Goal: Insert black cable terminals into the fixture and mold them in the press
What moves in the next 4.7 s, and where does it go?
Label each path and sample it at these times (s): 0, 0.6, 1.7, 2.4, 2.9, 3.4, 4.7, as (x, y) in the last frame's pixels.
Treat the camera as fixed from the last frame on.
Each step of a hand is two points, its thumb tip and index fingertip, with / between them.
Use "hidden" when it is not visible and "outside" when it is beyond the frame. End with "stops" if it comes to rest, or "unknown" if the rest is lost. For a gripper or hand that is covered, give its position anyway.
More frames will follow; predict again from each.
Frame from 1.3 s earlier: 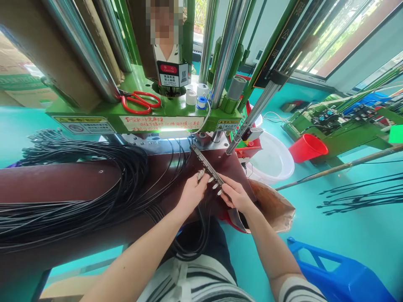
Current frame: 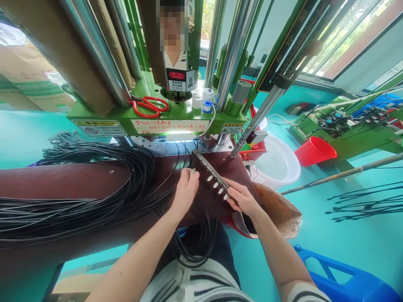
metal fixture bar: (213, 173) (210, 174) (220, 179) (217, 181) (223, 180) (191, 168) (190, 166)
small bunch of black cables with silver terminals: (208, 230) (206, 228) (214, 229) (212, 229) (213, 229) (207, 207) (202, 198)
left hand: (197, 172)/(195, 177) (206, 175)/(201, 185) (208, 177)/(203, 184) (206, 178)/(201, 185) (211, 198)/(211, 184) (185, 202)/(190, 195) (176, 161)/(175, 163)
right hand: (228, 188)/(219, 178) (226, 190)/(217, 180) (238, 193)/(229, 184) (235, 196)/(226, 185) (239, 196)/(231, 187) (214, 169)/(203, 168) (208, 153)/(203, 155)

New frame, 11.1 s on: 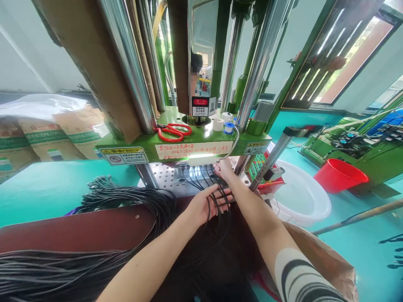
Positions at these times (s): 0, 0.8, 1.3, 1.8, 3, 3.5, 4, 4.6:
metal fixture bar: hidden (208, 210) (208, 210) (204, 212) hidden hidden hidden (198, 165)
metal fixture bar: (201, 167) (204, 181) (208, 190) stops
small bunch of black cables with silver terminals: (230, 243) (230, 243) (230, 243) (221, 251) (210, 199) (206, 199) stops
small bunch of black cables with molded ends: (217, 201) (136, 266) (91, 200) (123, 199) hidden hidden hidden hidden
left hand: (218, 185)/(222, 186) (134, 274)/(130, 290) (100, 193)/(98, 198) (115, 199)/(115, 209) (210, 171)/(212, 174) (207, 171)/(207, 172) (197, 172)/(193, 172) (187, 172)/(183, 164)
right hand: (216, 153)/(213, 157) (228, 169)/(227, 172) (232, 188)/(230, 184) (234, 203)/(224, 201) unknown

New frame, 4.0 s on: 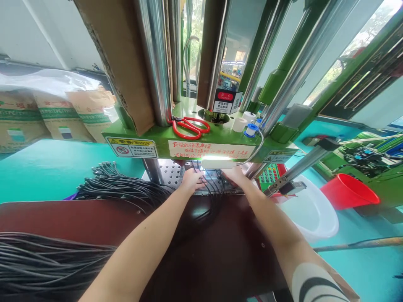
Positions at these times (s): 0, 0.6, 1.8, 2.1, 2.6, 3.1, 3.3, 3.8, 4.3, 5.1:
left hand: (205, 173)/(201, 172) (195, 171)/(191, 162) (192, 166)/(192, 162) (203, 169)/(200, 167) (198, 168)/(200, 166) (208, 169)/(207, 168) (203, 167)/(206, 167) (207, 163)/(207, 163) (215, 169)/(214, 163) (200, 169)/(199, 161)
right hand: (219, 165)/(221, 166) (223, 167)/(221, 170) (219, 165)/(216, 162) (210, 166)/(210, 164) (208, 166)/(206, 168) (214, 165)/(213, 167) (215, 163)/(210, 161) (217, 162)/(211, 163) (215, 168)/(213, 167) (200, 168)/(202, 167)

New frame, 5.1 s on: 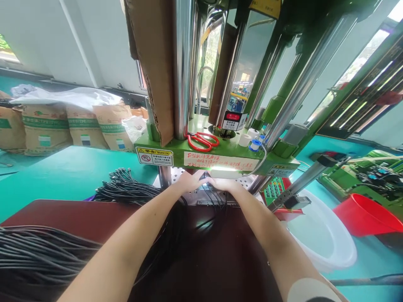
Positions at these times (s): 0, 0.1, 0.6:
left hand: (207, 179)/(206, 172) (207, 178)/(205, 172) (218, 206)/(220, 192)
right hand: (207, 178)/(208, 178) (206, 177)/(209, 178) (221, 176)/(220, 176)

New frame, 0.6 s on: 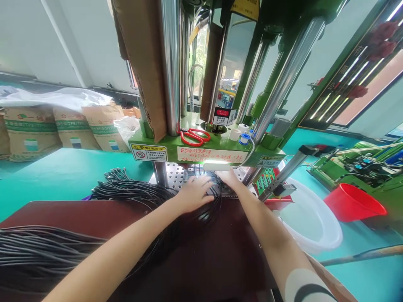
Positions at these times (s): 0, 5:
left hand: (213, 197)/(214, 185) outside

